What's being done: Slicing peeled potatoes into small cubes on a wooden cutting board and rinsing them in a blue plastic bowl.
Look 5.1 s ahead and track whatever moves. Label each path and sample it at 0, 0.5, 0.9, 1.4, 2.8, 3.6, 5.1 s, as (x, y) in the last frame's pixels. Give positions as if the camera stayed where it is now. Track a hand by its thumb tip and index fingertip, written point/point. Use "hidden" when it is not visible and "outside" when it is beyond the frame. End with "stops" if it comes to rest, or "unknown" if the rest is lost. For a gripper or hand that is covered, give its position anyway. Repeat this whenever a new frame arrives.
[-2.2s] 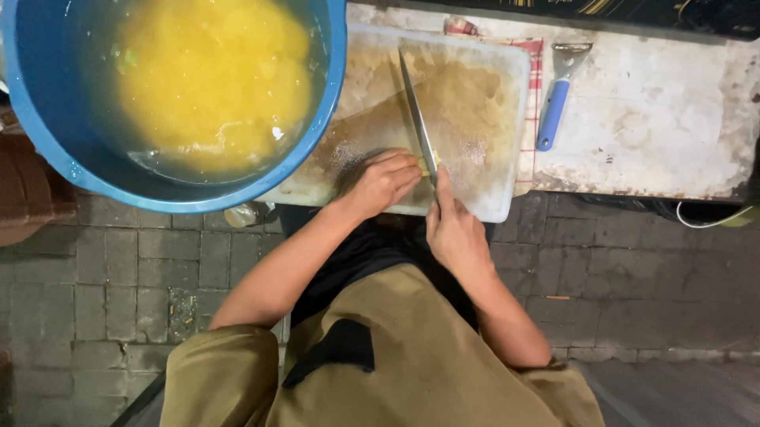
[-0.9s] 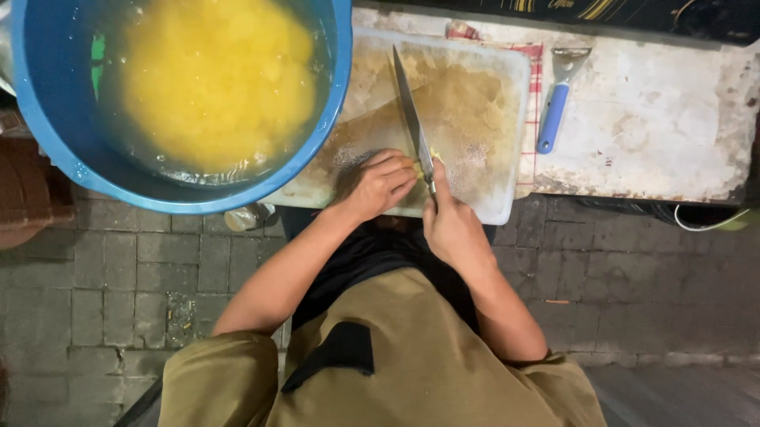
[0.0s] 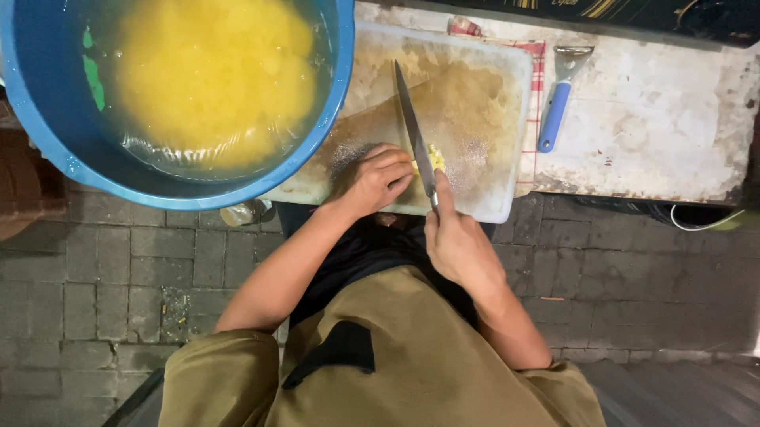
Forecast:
large kitchen knife with dark handle: (419, 148) (421, 140) (443, 178) (476, 190) (491, 132) (472, 132) (484, 168)
left hand: (411, 172)/(413, 170) (413, 170)/(416, 163) (448, 177)/(455, 172) (438, 145)/(428, 110) outside (250, 11)/outside (436, 178)/(416, 149)
right hand: (434, 217)/(437, 176) (440, 210)/(455, 172) (467, 240)/(488, 215) (491, 247)/(492, 217) (483, 197)/(499, 161) (472, 192)/(483, 157) (484, 242)/(497, 205)

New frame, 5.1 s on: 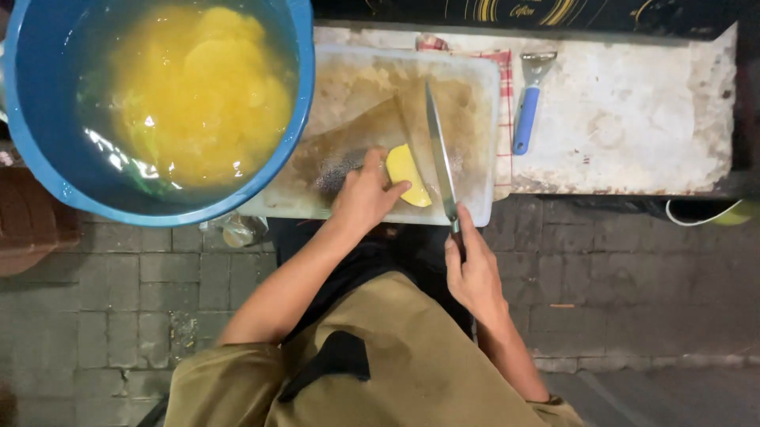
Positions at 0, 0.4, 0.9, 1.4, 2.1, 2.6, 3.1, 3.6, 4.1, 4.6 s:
large kitchen knife with dark handle: (444, 172) (431, 193) (417, 170) (426, 185) (410, 168) (423, 171) (412, 179) (410, 174) (404, 178) (397, 171)
left hand: (404, 185)/(385, 160) (414, 188)/(415, 171) (413, 188)/(412, 170) (410, 196)/(408, 168) (409, 196)/(403, 171) (409, 198)/(403, 174) (409, 195)/(402, 175) (408, 193)/(399, 174) (405, 193)/(395, 180) (401, 190)/(393, 179)
right hand: (452, 243)/(460, 205) (447, 251)/(443, 213) (436, 232)/(433, 195) (446, 244)/(445, 204) (429, 227)/(423, 191) (442, 235)/(445, 199) (437, 243)/(432, 206) (429, 234)/(426, 199) (429, 239)/(423, 202) (420, 231)/(415, 196)

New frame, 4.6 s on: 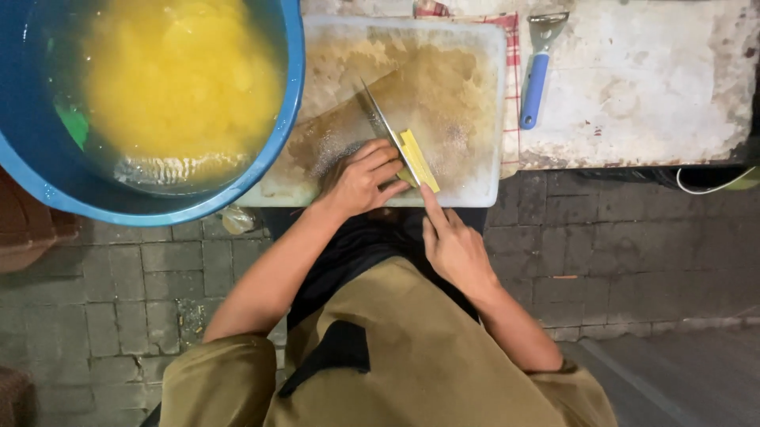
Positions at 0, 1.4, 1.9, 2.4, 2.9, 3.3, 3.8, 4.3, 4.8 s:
large kitchen knife with dark handle: (405, 160) (406, 163) (398, 165) (486, 173) (450, 177) (432, 177) (430, 171) (420, 147) (414, 139)
half-moon stack of yellow potato slices: (414, 161) (410, 162) (413, 164) (419, 173) (406, 167) stops
left hand: (410, 180)/(401, 169) (402, 174)/(397, 176) (400, 175)/(396, 176) (403, 182)/(425, 157) (402, 191)/(377, 135) (401, 185)/(395, 150) (404, 189)/(398, 157) (409, 182)/(408, 166) (411, 181)/(409, 166)
right hand: (430, 221)/(424, 186) (437, 229)/(433, 189) (428, 226)/(421, 187) (487, 237)/(502, 202) (458, 242)/(462, 204) (448, 243)/(448, 203) (448, 230)/(447, 191) (446, 206)/(439, 159) (433, 207)/(432, 164)

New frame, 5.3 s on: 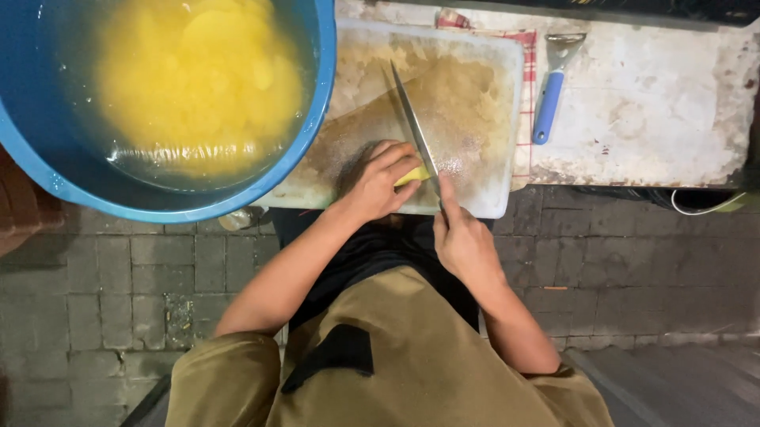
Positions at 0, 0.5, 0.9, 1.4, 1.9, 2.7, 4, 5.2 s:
large kitchen knife with dark handle: (424, 148) (423, 149) (416, 142) (423, 157) (422, 148) (422, 152) (412, 136) (405, 149)
right hand: (443, 219)/(444, 176) (446, 218)/(442, 167) (434, 208)/(434, 163) (441, 225)/(441, 178) (445, 217)/(440, 165) (444, 221)/(441, 170) (433, 204)/(430, 154) (425, 215)/(425, 170)

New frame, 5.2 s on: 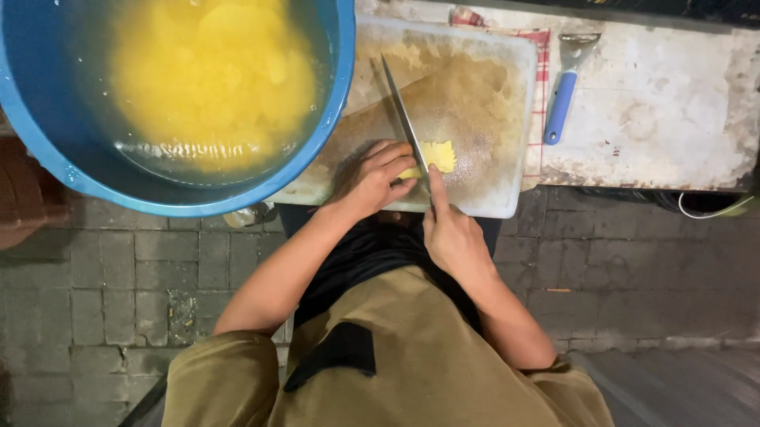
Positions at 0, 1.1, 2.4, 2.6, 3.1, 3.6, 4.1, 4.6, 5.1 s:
large kitchen knife with dark handle: (414, 146) (413, 144) (403, 134) (410, 142) (401, 140) (404, 149) (406, 152) (406, 162) (453, 199)
half-moon stack of yellow potato slices: (432, 159) (428, 159) (437, 156) (437, 160) (435, 156) (436, 156) (434, 154) (430, 156) (453, 157)
left hand: (416, 175)/(417, 164) (411, 178)/(412, 166) (407, 175)/(409, 169) (408, 174)/(409, 170) (409, 181)/(406, 171) (399, 174)/(405, 168) (400, 174)/(402, 172) (400, 165)/(399, 164) (441, 174)/(450, 173)
right hand: (433, 214)/(434, 168) (435, 206)/(430, 155) (427, 202)/(426, 156) (434, 204)/(431, 154) (423, 207)/(421, 158) (427, 218)/(426, 172) (428, 220)/(426, 169) (433, 214)/(449, 166) (490, 261)/(513, 223)

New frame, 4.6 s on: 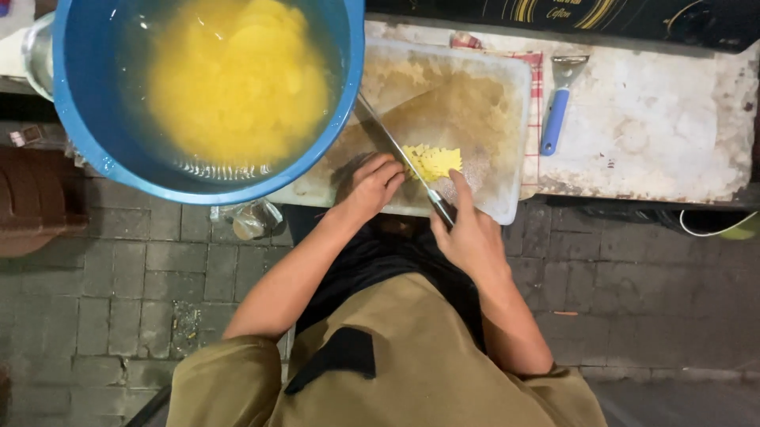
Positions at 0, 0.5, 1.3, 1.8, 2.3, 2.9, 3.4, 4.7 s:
large kitchen knife with dark handle: (411, 167) (456, 204) (453, 187) (422, 178) (411, 124) (411, 179) (512, 195) (443, 191)
half-moon stack of yellow potato slices: (433, 163) (455, 164) (453, 158) (439, 123) (415, 68) (200, 31) hidden hidden
left hand: (405, 171)/(404, 170) (444, 180)/(452, 179) (472, 163)/(458, 123) (447, 141)/(452, 115) (418, 79)/(413, 41) outside outside/(146, 7) (437, 133)/(432, 105)
right hand: (436, 217)/(451, 171) (492, 264)/(513, 226) (450, 242)/(465, 211) (400, 242)/(435, 196) (390, 228)/(425, 167) (454, 282)/(446, 219) (516, 254)/(521, 221) (447, 242)/(457, 210)

